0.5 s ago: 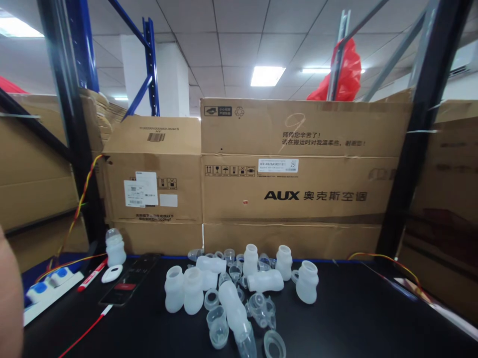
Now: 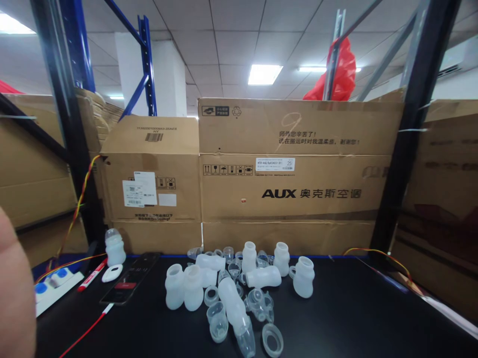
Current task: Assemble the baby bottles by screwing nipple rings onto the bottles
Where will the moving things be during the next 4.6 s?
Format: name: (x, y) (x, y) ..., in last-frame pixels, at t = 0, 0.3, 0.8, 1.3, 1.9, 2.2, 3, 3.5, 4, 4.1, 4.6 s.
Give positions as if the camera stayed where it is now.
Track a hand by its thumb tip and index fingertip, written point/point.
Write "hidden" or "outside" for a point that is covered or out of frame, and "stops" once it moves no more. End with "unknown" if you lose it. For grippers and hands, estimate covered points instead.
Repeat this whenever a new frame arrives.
frosted baby bottle: (232, 301) (232, 301) (230, 288) (230, 292) (232, 297) (233, 298) (233, 293) stops
clear dome cap: (246, 340) (246, 340) (246, 328) (250, 331) (234, 289) (229, 283) (223, 279) (152, 238) (170, 249) (175, 255) (171, 262)
clear dome cap: (255, 300) (255, 300) (258, 302) (258, 297) (303, 245) (316, 258) hidden hidden hidden hidden (311, 241)

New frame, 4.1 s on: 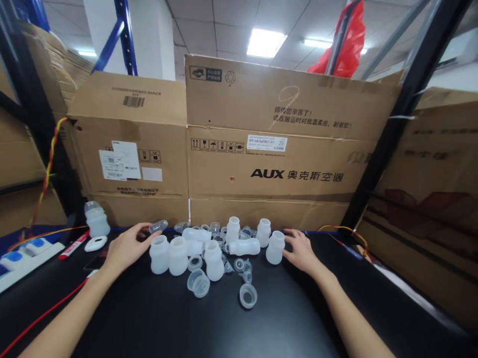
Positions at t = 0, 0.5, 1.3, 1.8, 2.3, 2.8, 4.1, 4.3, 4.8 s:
clear dome cap: hidden (289, 219) (288, 242) stops
clear screw ring: (248, 295) (248, 295) (248, 295) (248, 295) (248, 295) (248, 295) (251, 307) (257, 295) (270, 270)
clear screw ring: (240, 266) (240, 266) (237, 270) (239, 267) (240, 264) (242, 266) (249, 270) (261, 255) (234, 292)
clear silicone nipple: (246, 275) (246, 275) (246, 275) (246, 275) (246, 275) (246, 275) (228, 280) (233, 286) (228, 287)
left hand: (155, 231)/(150, 228) (151, 244)/(161, 231) (152, 251)/(160, 224) (139, 253)/(152, 221) (131, 233)/(122, 229) (232, 305)/(234, 308) (226, 281)/(228, 281) (229, 285)/(231, 285) (229, 293)/(230, 276)
right hand: (279, 249)/(277, 243) (287, 225)/(291, 218) (237, 281)/(232, 263) (237, 281)/(234, 266) (246, 263)/(241, 259) (246, 267)/(241, 261) (255, 255)/(246, 269) (264, 246)/(255, 254) (239, 289)/(230, 301)

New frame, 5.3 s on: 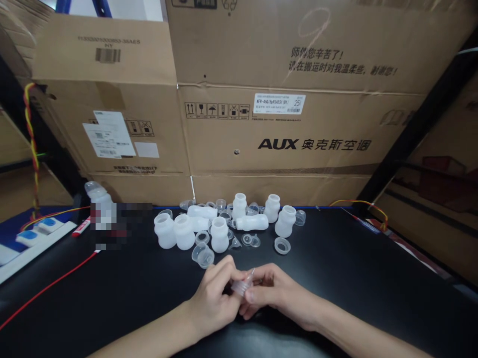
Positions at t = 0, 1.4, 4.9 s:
frosted baby bottle: (220, 235) (219, 235) (229, 253)
clear screw ring: (240, 286) (243, 272) (254, 263)
clear silicone nipple: (246, 279) (243, 268) (254, 259)
left hand: (243, 280)/(244, 285) (221, 238)/(222, 231) (240, 250)/(238, 224)
right hand: (244, 298)/(236, 298) (243, 287)/(239, 263) (269, 236)/(264, 230)

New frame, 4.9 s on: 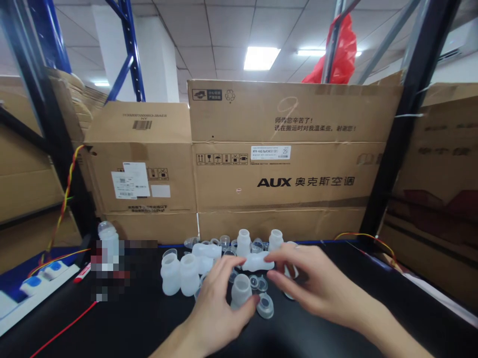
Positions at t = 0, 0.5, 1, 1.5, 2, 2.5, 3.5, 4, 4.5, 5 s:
frosted baby bottle: (240, 295) (241, 302) (241, 301) (237, 309) (238, 310) (244, 315) (313, 262) (319, 265) stops
clear screw ring: (291, 289) (291, 289) (291, 289) (291, 289) (291, 289) (291, 289) (291, 289) (291, 289) (281, 290) (263, 295)
clear screw ring: (264, 306) (264, 305) (269, 272) (255, 294) (257, 297) (262, 311) (313, 246) (322, 252) stops
clear silicone nipple: (264, 301) (264, 299) (272, 265) (261, 285) (265, 290) hidden hidden (324, 244) stops
clear silicone nipple: hidden hidden hidden hidden hidden hidden hidden (242, 302) (250, 323) (251, 309)
left hand: (250, 294)/(247, 264) (252, 314)/(240, 283) (255, 315)/(245, 280) (246, 317)/(250, 288) (244, 320)/(245, 291) (243, 327)/(257, 308) (244, 314)/(252, 294) (237, 294)/(240, 301) (245, 312)/(252, 308) (250, 319)/(253, 320)
right hand: (276, 277)/(270, 270) (268, 302)/(264, 301) (273, 261)/(273, 269) (265, 293)/(256, 272) (266, 316)/(255, 283) (255, 280)/(269, 322) (309, 249)/(308, 236) (316, 242)/(320, 237) (285, 299)/(287, 299) (269, 314)/(257, 291)

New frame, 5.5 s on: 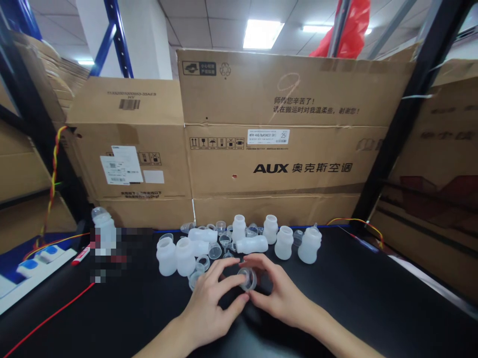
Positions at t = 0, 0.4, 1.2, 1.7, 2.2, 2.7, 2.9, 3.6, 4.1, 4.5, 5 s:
frosted baby bottle: (284, 243) (284, 243) (284, 243) (284, 243) (284, 243) (284, 243) (284, 243) (284, 243) (282, 245) (266, 277) (251, 291)
clear screw ring: (247, 278) (249, 275) (254, 277) (252, 275) (250, 279) (245, 283) (259, 264) (286, 229) (285, 231) (269, 260) (252, 274)
clear silicone nipple: (244, 278) (247, 274) (251, 278) (256, 272) (256, 276) (250, 280) (260, 262) (288, 226) (287, 228) (271, 255) (254, 270)
left hand: (241, 293)/(247, 281) (244, 304)/(249, 276) (244, 316)/(252, 291) (246, 318)/(259, 277) (248, 319)/(262, 280) (251, 316)/(256, 276) (247, 312)/(258, 284) (242, 306)/(254, 286) (243, 309)/(255, 303) (246, 310)/(249, 269) (250, 303)/(249, 271)
right hand: (248, 295)/(243, 261) (249, 293)/(246, 255) (256, 290)/(248, 267) (252, 294)/(245, 265) (250, 302)/(245, 272) (242, 304)/(240, 273) (252, 273)/(251, 254) (282, 234)/(290, 216) (282, 235)/(285, 220) (268, 268)/(259, 250) (250, 293)/(246, 266)

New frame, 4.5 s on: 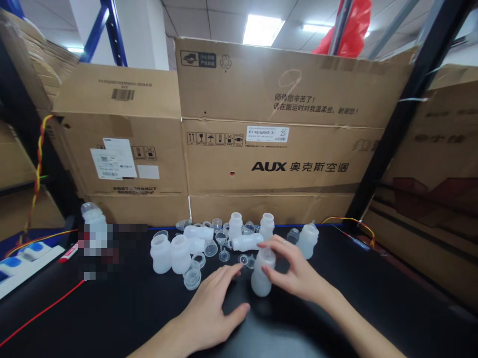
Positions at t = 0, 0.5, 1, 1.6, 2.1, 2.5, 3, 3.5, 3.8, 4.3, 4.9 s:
frosted baby bottle: (262, 275) (248, 289) (233, 284) (234, 292) (235, 297) (233, 296) (240, 293) (234, 288) (237, 295) (232, 288) (223, 306)
clear dome cap: (293, 236) (293, 236) (293, 236) (293, 236) (293, 236) (293, 236) (293, 236) (295, 232) (296, 230) (278, 238) (254, 279)
clear screw ring: (266, 259) (250, 273) (249, 272) (252, 284) (253, 292) (251, 290) (256, 290) (250, 277) (254, 286) (249, 276) (246, 286)
clear silicone nipple: (267, 254) (251, 269) (257, 264) (260, 280) (261, 285) (261, 288) (264, 287) (260, 272) (263, 281) (258, 270) (255, 278)
left hand: (242, 309)/(245, 267) (246, 302)/(245, 269) (242, 293)/(242, 267) (244, 306)/(244, 273) (246, 315)/(248, 277) (243, 313)/(247, 277) (237, 296)/(247, 281) (242, 296)/(241, 269) (246, 305)/(245, 274) (243, 297)/(241, 269) (235, 293)/(245, 295)
right hand: (264, 266)/(256, 249) (247, 291)/(243, 264) (247, 289)/(252, 271) (250, 285)/(254, 278) (249, 282)/(262, 296) (248, 299)/(263, 297) (248, 271)/(262, 298) (280, 238)/(275, 231) (296, 241)/(290, 233) (281, 240)/(279, 230) (259, 290)/(249, 274)

